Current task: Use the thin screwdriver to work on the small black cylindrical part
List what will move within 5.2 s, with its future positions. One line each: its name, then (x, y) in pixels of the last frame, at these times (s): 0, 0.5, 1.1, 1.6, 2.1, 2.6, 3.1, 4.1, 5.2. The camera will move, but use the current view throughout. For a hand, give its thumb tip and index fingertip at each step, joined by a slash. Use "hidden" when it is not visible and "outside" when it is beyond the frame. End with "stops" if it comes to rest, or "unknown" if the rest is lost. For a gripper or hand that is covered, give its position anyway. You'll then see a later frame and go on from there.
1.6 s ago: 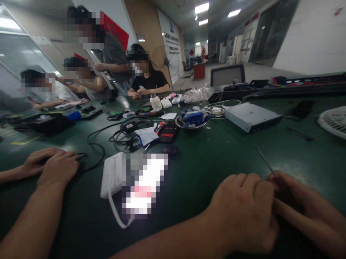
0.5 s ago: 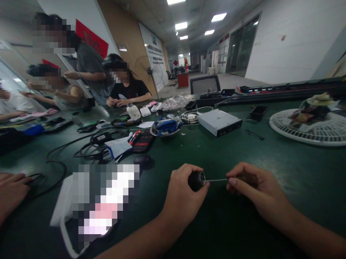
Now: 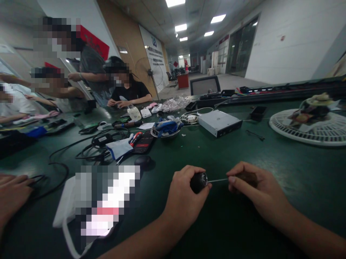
thin screwdriver: (229, 178) (231, 175) (237, 172) (227, 169) (231, 165) (235, 162) (234, 169) (235, 178) (239, 178)
black cylindrical part: (197, 182) (199, 183) (199, 182) (203, 186) (204, 184) (209, 193) (211, 191) (201, 182) (203, 179)
small round metal cap: (204, 179) (207, 182) (216, 174) (216, 174) (220, 190) (218, 190) (219, 188) (210, 181) (209, 176)
left hand: (207, 187)/(206, 174) (208, 187)/(208, 175) (209, 186)/(207, 170) (208, 190)/(209, 169) (201, 190)/(209, 176) (212, 195)/(223, 185) (211, 193)/(223, 183) (205, 186)/(211, 175) (206, 184)/(211, 168)
right hand: (228, 177)/(228, 180) (228, 175)/(229, 178) (232, 171)/(240, 173) (223, 182)/(223, 182) (220, 189)/(227, 182) (221, 186)/(231, 178) (221, 182)/(224, 178) (237, 169)/(226, 179) (244, 164)/(232, 180)

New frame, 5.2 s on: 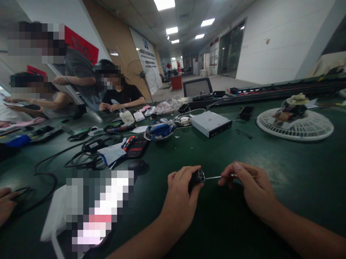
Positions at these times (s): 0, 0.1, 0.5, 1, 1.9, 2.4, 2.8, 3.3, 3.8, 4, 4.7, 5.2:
thin screwdriver: (227, 176) (225, 176) (225, 177) (219, 175) (222, 162) (219, 164) (221, 165) (234, 161) (232, 174) (228, 173) (220, 182) (222, 181)
black cylindrical part: (195, 179) (196, 180) (196, 181) (193, 182) (202, 189) (206, 194) (197, 187) (194, 184) (194, 180) stops
small round metal cap: (201, 176) (202, 177) (212, 191) hidden hidden hidden hidden hidden hidden hidden (198, 180) (195, 179)
left hand: (198, 183)/(202, 168) (199, 185)/(203, 170) (199, 187)/(204, 172) (191, 185)/(196, 173) (206, 195)/(211, 184) (211, 201)/(210, 190) (199, 191)/(202, 191) (196, 187)/(197, 187) (195, 182)/(196, 181) (199, 182)/(196, 178) (202, 178)/(197, 183) (199, 178)/(196, 182)
right hand: (231, 163)/(222, 178) (229, 165)/(220, 178) (225, 166)/(217, 179) (212, 189)/(214, 187) (212, 188)/(221, 177) (208, 187)/(217, 171) (208, 180)/(218, 171) (247, 154)/(221, 159) (240, 163)/(234, 172) (235, 162)/(232, 173) (221, 170)/(220, 182) (220, 167)/(218, 180)

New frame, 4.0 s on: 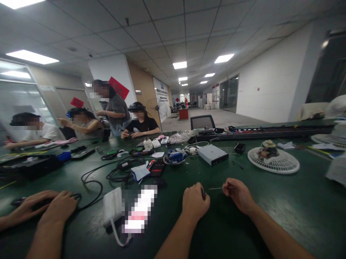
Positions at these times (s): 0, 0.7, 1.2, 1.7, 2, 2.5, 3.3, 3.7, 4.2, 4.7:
thin screwdriver: (223, 188) (218, 193) (219, 192) (218, 193) (217, 190) (218, 193) (220, 189) (223, 179) (218, 183) (217, 185)
right hand: (227, 180)/(226, 188) (218, 185)/(218, 193) (218, 182)/(217, 192) (216, 182)/(216, 193) (217, 180)/(215, 190) (215, 182)/(216, 193) (217, 182)/(221, 190) (221, 178)/(222, 180) (211, 192)/(213, 190) (211, 198)/(213, 194)

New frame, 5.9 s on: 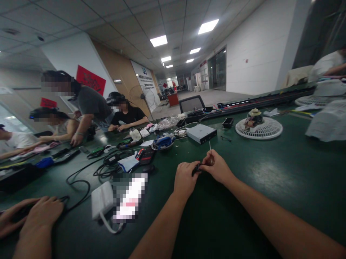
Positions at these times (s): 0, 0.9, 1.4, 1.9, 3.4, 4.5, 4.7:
thin screwdriver: (211, 153) (209, 154) (209, 156) (207, 156) (207, 161) (207, 162) (204, 161)
black cylindrical part: (196, 170) (196, 169) (197, 169) (187, 167) stops
small round metal cap: (200, 166) (200, 166) (201, 167) (191, 167) stops
left hand: (199, 172)/(200, 163) (200, 171)/(199, 164) (201, 173)/(200, 164) (190, 169)/(188, 161) (191, 168)/(190, 163) stops
right hand: (200, 167)/(208, 159) (201, 167)/(208, 159) (201, 167)/(207, 160) (206, 154)/(201, 154) (208, 153)/(207, 160) (206, 154)/(207, 161) (201, 160)/(205, 159)

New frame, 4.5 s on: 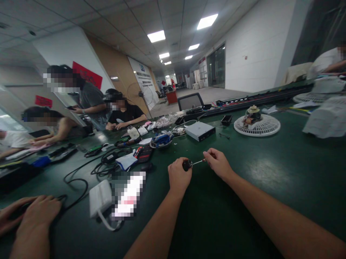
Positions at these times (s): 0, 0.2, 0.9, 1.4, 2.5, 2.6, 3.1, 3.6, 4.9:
thin screwdriver: (205, 160) (202, 158) (203, 159) (204, 160) (204, 158) (205, 159) (205, 160) (205, 158) (205, 152)
small round metal cap: (190, 164) (191, 164) (190, 164) (189, 164) (191, 164) (192, 164) (192, 165) (198, 171) (195, 165)
right hand: (204, 152)/(205, 159) (199, 157)/(203, 157) (201, 155)/(204, 158) (201, 155)/(203, 159) (203, 154)/(205, 157) (203, 154)/(205, 157) (203, 155)/(206, 159) (203, 153)/(206, 157) (198, 164)/(202, 157)

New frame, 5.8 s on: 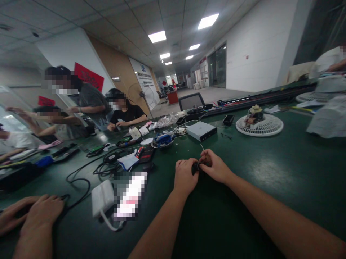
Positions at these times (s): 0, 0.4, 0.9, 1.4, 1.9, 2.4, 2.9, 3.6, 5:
black cylindrical part: (195, 168) (189, 165) (189, 164) (189, 165) (189, 165) (189, 165) (190, 165) (189, 165) (192, 165)
small round metal cap: (198, 166) (193, 163) (193, 162) (193, 164) (193, 163) (193, 164) (194, 164) (196, 165) (198, 164)
left hand: (196, 169)/(199, 164) (191, 165)/(191, 160) (191, 166)/(191, 160) (192, 166)/(192, 161) (191, 166)/(191, 160) (191, 167)/(191, 160) (192, 167)/(192, 161) (190, 167)/(190, 161) (193, 167)/(194, 159)
right hand: (200, 165)/(201, 157) (210, 148)/(205, 154) (206, 151)/(203, 156) (206, 152)/(203, 156) (205, 152)/(202, 156) (206, 152)/(202, 156) (206, 152)/(202, 157) (207, 150)/(203, 153) (203, 167)/(203, 160)

